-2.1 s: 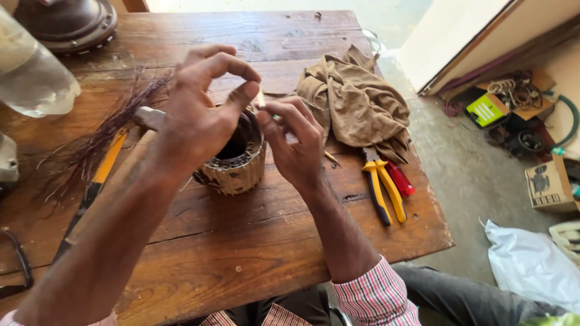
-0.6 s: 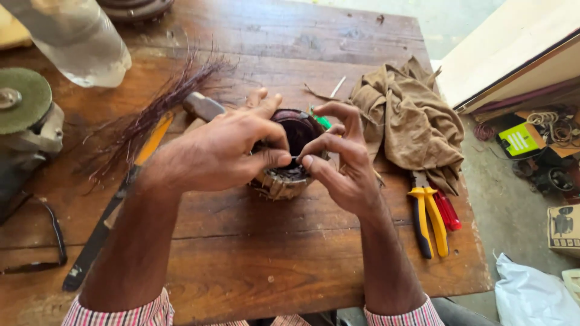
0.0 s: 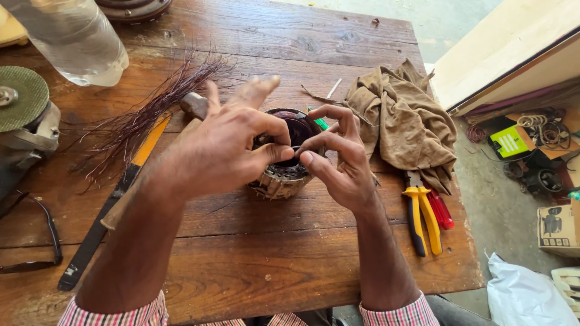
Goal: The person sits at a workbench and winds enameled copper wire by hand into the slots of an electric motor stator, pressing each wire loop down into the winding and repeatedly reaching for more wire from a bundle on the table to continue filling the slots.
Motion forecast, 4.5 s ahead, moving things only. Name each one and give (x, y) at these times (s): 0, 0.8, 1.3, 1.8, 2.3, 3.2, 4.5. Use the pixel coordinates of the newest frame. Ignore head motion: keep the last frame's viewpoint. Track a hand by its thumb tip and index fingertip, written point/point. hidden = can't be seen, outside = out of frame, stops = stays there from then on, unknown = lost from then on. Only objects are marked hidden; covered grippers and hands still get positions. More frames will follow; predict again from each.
thin copper wire strand: (296, 149) (320, 142) (337, 137) (336, 118) hidden hidden hidden
left hand: (287, 159)/(285, 156) (312, 141)/(321, 142) (326, 155)/(329, 147) (295, 134)/(294, 128) (155, 33)/(151, 32) (211, 111)/(200, 94) (283, 164)/(275, 167)
right hand: (302, 159)/(303, 152) (308, 151)/(313, 142) (339, 146)/(351, 133) (367, 116)/(367, 112) (356, 105)/(361, 96) (355, 111)/(364, 96) (309, 165)/(302, 156)

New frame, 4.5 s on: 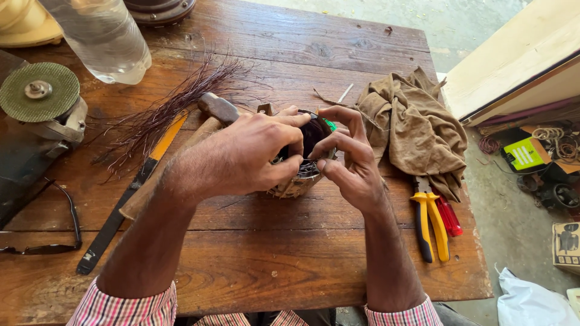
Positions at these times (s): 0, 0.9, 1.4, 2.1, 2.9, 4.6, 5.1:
thin copper wire strand: hidden hidden (306, 158) (306, 148) (329, 148) hidden hidden
left hand: (295, 164)/(287, 167) (302, 162)/(293, 155) (285, 168)/(291, 162) (291, 165)/(298, 159) (314, 164)/(319, 158) unknown
right hand: (320, 166)/(314, 157) (316, 164)/(313, 154) (310, 163)/(310, 158) (309, 158)/(310, 154) (318, 154)/(319, 152) unknown

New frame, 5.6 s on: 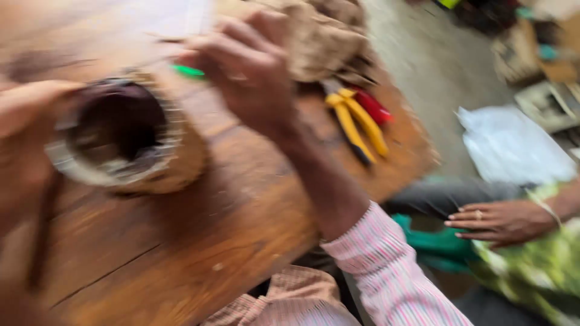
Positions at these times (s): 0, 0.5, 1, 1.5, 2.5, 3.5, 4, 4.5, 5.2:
thin copper wire strand: hidden hidden hidden hidden (145, 99) (165, 100) (179, 100) (144, 58) outside
left hand: (82, 110)/(82, 96) outside outside (134, 152)/(133, 139) (140, 125)/(140, 129) (154, 107)/(161, 112) (174, 127)/(165, 131) (70, 79)/(74, 81) outside
right hand: (183, 57)/(185, 55) (199, 32)/(204, 8) (202, 26)/(208, 5) (183, 61)/(188, 57) (158, 102)/(162, 96) (158, 117)/(175, 108) (178, 112)/(181, 76) (207, 47)/(205, 39) (208, 21)/outside

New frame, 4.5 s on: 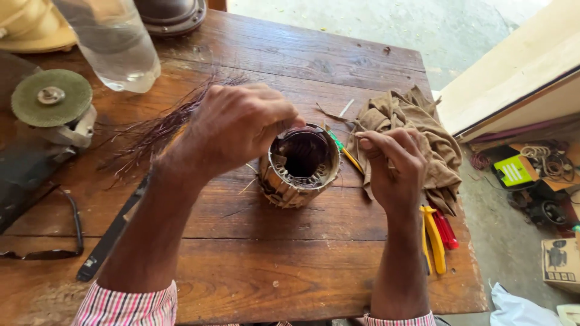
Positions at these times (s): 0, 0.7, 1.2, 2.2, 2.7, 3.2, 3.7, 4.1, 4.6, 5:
thin copper wire strand: (331, 129) (199, 95) hidden hidden hidden hidden hidden hidden hidden hidden
left hand: (295, 121)/(290, 121) (190, 110)/(180, 110) (284, 165)/(280, 154) (324, 179)/(304, 172) (324, 192)/(312, 178) (325, 191)/(311, 173) (323, 196)/(308, 182) (327, 190)/(310, 170) (325, 192)/(311, 170) (312, 197)/(308, 156)
right hand: (366, 140)/(366, 135) (373, 126)/(386, 111) (359, 133)/(370, 119) (344, 140)/(355, 123) (344, 140)/(355, 124) (344, 142)/(355, 125) (342, 143)/(355, 125) (343, 145)/(355, 126) (332, 158)/(336, 145) (320, 188)/(310, 176)

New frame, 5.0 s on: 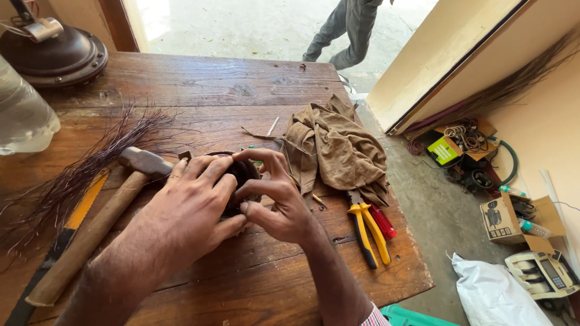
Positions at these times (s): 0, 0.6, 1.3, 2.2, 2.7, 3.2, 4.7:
left hand: (245, 221)/(234, 181) (247, 219)/(236, 192) (243, 221)/(233, 197) (237, 217)/(228, 210) (231, 213)/(225, 207) (223, 195)/(229, 184) (255, 181)/(254, 161)
right hand: (248, 210)/(236, 201) (244, 212)/(233, 201) (246, 203)/(243, 200) (241, 196)/(239, 196) (235, 208)/(237, 199) (234, 189)/(236, 183) (248, 178)/(251, 171)

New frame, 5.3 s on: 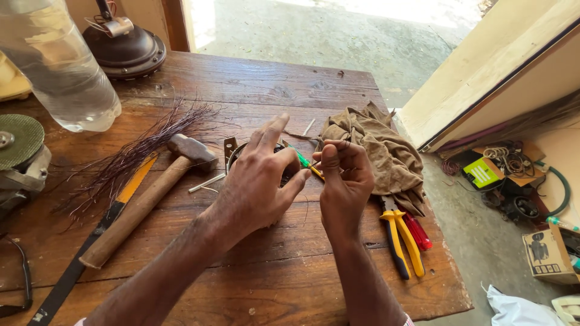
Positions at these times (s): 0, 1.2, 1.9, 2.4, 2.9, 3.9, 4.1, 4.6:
thin copper wire strand: (339, 149) (331, 150) (328, 150) (347, 153) (358, 167) (392, 161) (381, 157) (367, 155)
thin copper wire strand: hidden hidden hidden hidden hidden (323, 148) (321, 145) (283, 85)
left hand: (306, 176)/(292, 170) (298, 166)/(303, 160) (301, 166)/(302, 162) (291, 160)/(302, 153) (276, 167)/(293, 165) (310, 169)/(314, 169) (301, 156)/(308, 154) (275, 122)/(285, 118)
right hand: (329, 150)/(327, 148) (341, 149)/(327, 148) (312, 155)/(308, 142) (324, 157)/(317, 157) (337, 160)/(335, 161) (392, 152)/(380, 148) (378, 148)/(368, 146) (360, 151)/(348, 147)

